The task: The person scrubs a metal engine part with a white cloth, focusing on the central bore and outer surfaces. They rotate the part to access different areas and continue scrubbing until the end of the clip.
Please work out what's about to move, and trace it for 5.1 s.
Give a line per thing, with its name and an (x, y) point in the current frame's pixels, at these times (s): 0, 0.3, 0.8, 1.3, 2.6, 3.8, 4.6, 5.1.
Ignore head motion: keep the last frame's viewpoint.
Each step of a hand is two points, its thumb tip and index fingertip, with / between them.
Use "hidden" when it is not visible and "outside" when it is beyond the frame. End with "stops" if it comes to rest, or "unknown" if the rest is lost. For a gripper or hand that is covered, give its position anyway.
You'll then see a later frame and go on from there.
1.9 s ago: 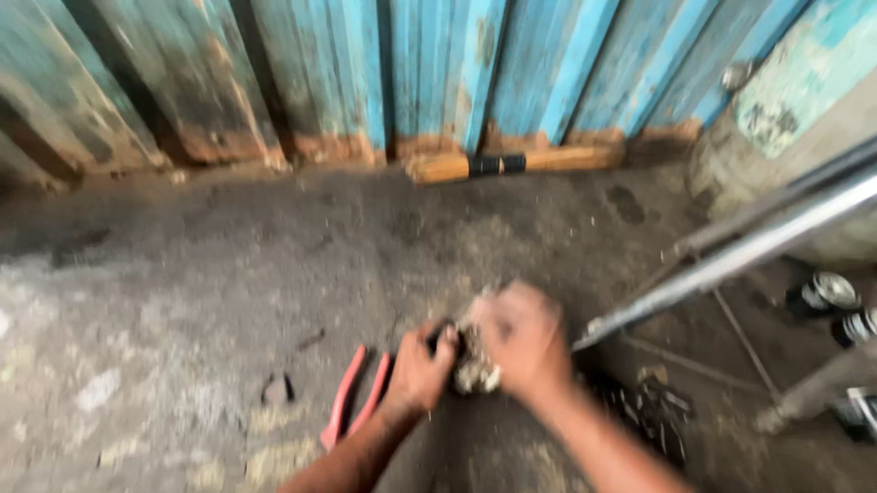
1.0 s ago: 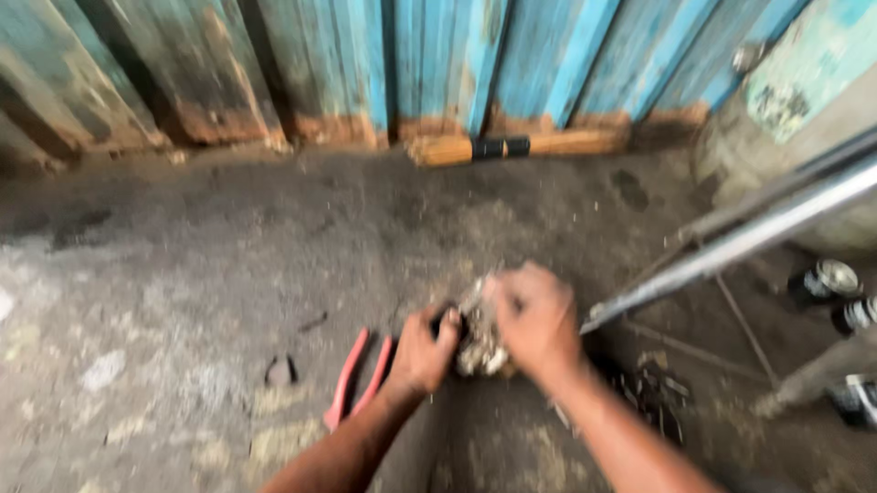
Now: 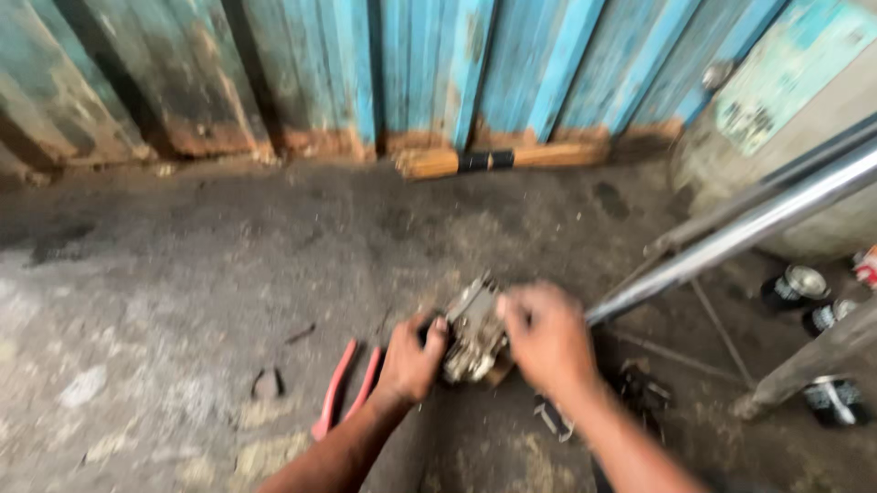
finned metal engine part: (473, 333) (472, 328) (475, 347) (474, 336) (488, 342) stops
black cloth with white pattern: (623, 404) (587, 412) (529, 341) (522, 316) (643, 447) stops
small hand scraper: hidden (435, 440) (435, 440) (435, 440) (439, 433) (539, 341) (530, 352) (531, 366)
left hand: (443, 321)/(440, 318) (436, 314)/(433, 317) (458, 336)/(452, 329) (453, 332)/(452, 328) (453, 331)/(448, 337) (455, 330)/(449, 338) (455, 330)/(449, 327) (456, 334)/(454, 338)
right hand: (496, 306)/(499, 302) (565, 367)/(587, 362) (480, 349)/(504, 305) (475, 321)/(487, 289) (435, 462)/(450, 421) (520, 336)/(518, 323) (516, 339)/(520, 336) (512, 354)/(514, 350)

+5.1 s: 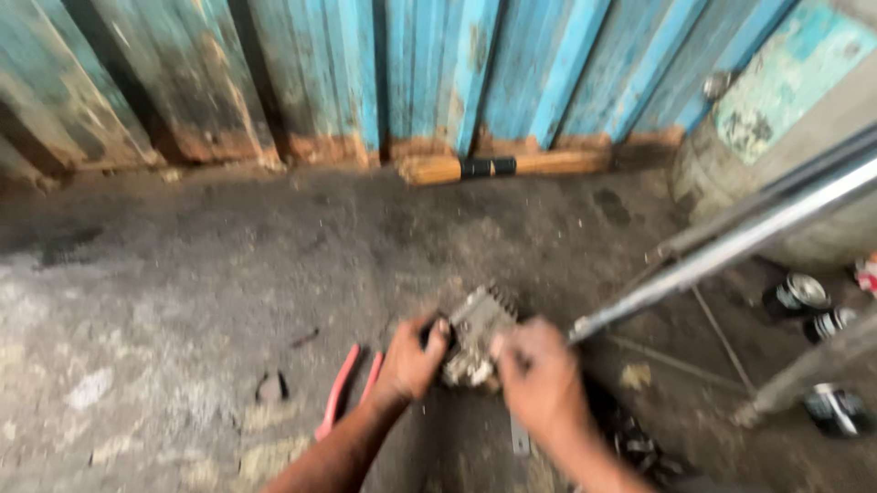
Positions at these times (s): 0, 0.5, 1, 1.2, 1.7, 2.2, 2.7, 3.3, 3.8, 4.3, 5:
small hand scraper: (515, 353) (514, 352) (518, 348) (510, 360) (510, 340) (506, 335) (494, 337) (478, 332) (502, 358) (504, 315) (495, 329)
right hand: (500, 344)/(502, 341) (494, 350)/(494, 346) (503, 338)/(514, 347) (490, 355)/(497, 360) (503, 331)/(497, 321) (492, 330)/(492, 325) (476, 328)/(484, 320) (465, 332)/(467, 327) (484, 355)/(483, 351) (487, 310)/(489, 309) (486, 322)/(478, 325)

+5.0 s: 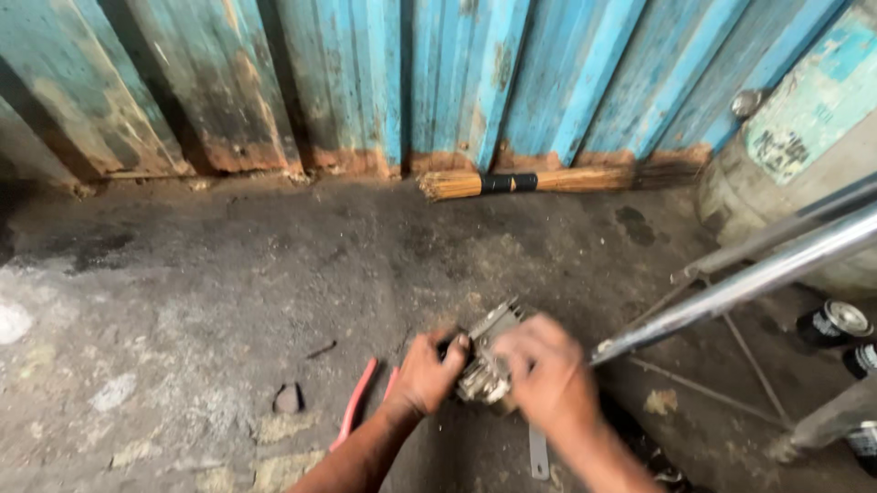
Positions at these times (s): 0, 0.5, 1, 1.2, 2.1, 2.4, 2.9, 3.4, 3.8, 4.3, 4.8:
small hand scraper: (519, 353) (514, 357) (520, 343) (509, 345) (509, 347) (514, 344) (524, 368) (533, 364) (512, 349) (542, 344) (539, 349)
right hand: (509, 345)/(501, 347) (500, 348)/(492, 357) (513, 333)/(510, 332) (501, 340)/(492, 332) (499, 338)/(496, 335) (502, 332)/(497, 329) (508, 364)/(509, 360) (512, 355)/(515, 346) (495, 346)/(497, 338) (529, 339)/(530, 342) (530, 336)/(527, 340)

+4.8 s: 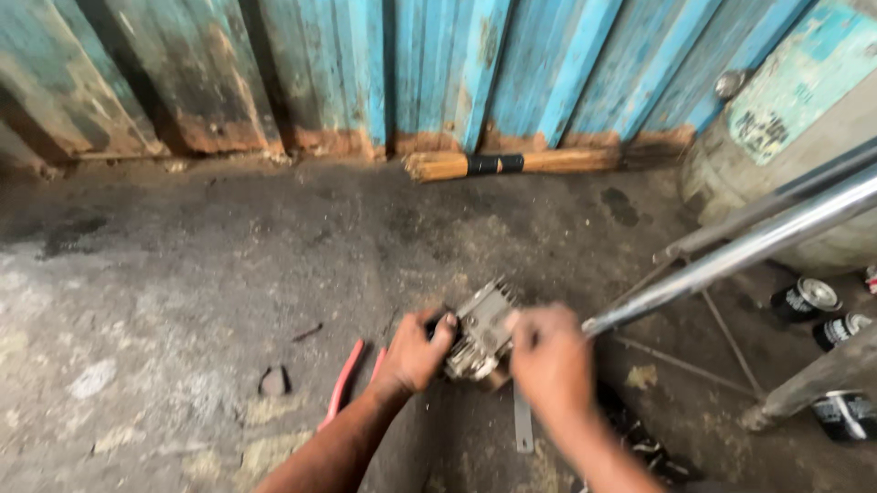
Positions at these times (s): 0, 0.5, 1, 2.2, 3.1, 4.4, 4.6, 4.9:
small hand scraper: (528, 329) (517, 342) (516, 346) (528, 332) (537, 324) (532, 328) (541, 319) (525, 344)
left hand: (453, 322)/(451, 330) (455, 318)/(451, 327) (457, 316)/(453, 320) (461, 316)/(455, 312) (455, 319)/(452, 319) (451, 320)/(452, 326) (451, 322)/(447, 333) (455, 321)/(451, 323)
right hand: (519, 316)/(516, 321) (503, 328)/(510, 337) (498, 331)/(506, 339) (506, 341)/(500, 326) (527, 314)/(527, 316) (520, 316)/(523, 322) (528, 312)/(534, 317) (514, 334)/(521, 344)

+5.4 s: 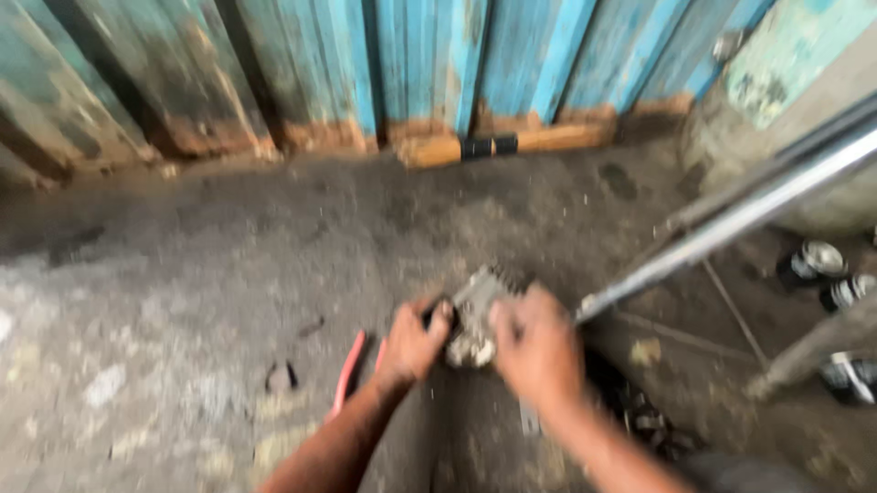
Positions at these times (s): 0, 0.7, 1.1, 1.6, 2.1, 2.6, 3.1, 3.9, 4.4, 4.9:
small hand scraper: (513, 323) (518, 307) (521, 299) (492, 327) (479, 316) (498, 340) (473, 315) (486, 325) (503, 296) (495, 301)
right hand: (501, 308)/(504, 308) (508, 298)/(508, 300) (508, 291)/(511, 289) (473, 324)/(476, 313) (462, 315)/(469, 313) (482, 339)/(482, 331) (458, 312)/(457, 304) (466, 320)/(463, 319) (484, 302)/(475, 305) (473, 316)/(467, 318)

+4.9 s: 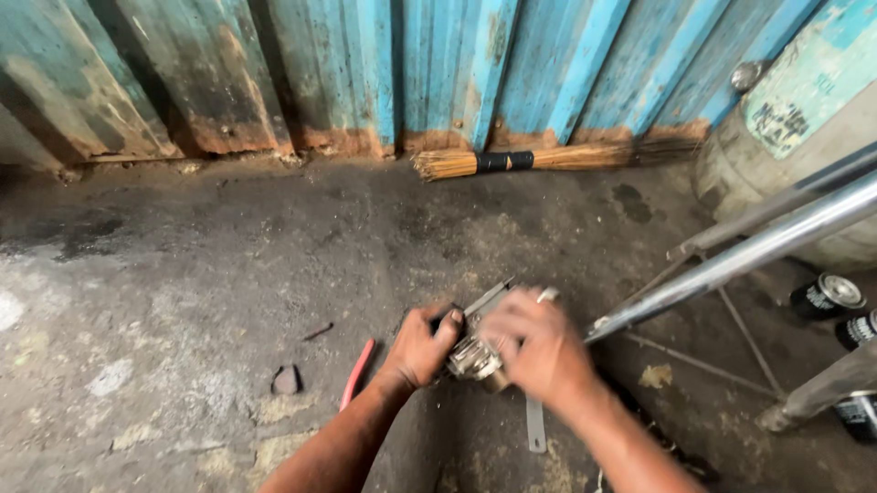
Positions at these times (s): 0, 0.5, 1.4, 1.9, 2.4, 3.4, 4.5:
small hand scraper: (515, 318) (513, 316) (543, 295) (535, 307) (507, 314) (497, 319) (535, 318)
right hand: (492, 331)/(486, 333) (487, 336)/(489, 332) (514, 305)/(521, 306) (498, 323)/(506, 325) (486, 331)/(484, 325) (472, 340)/(472, 336) (513, 339)/(508, 332)

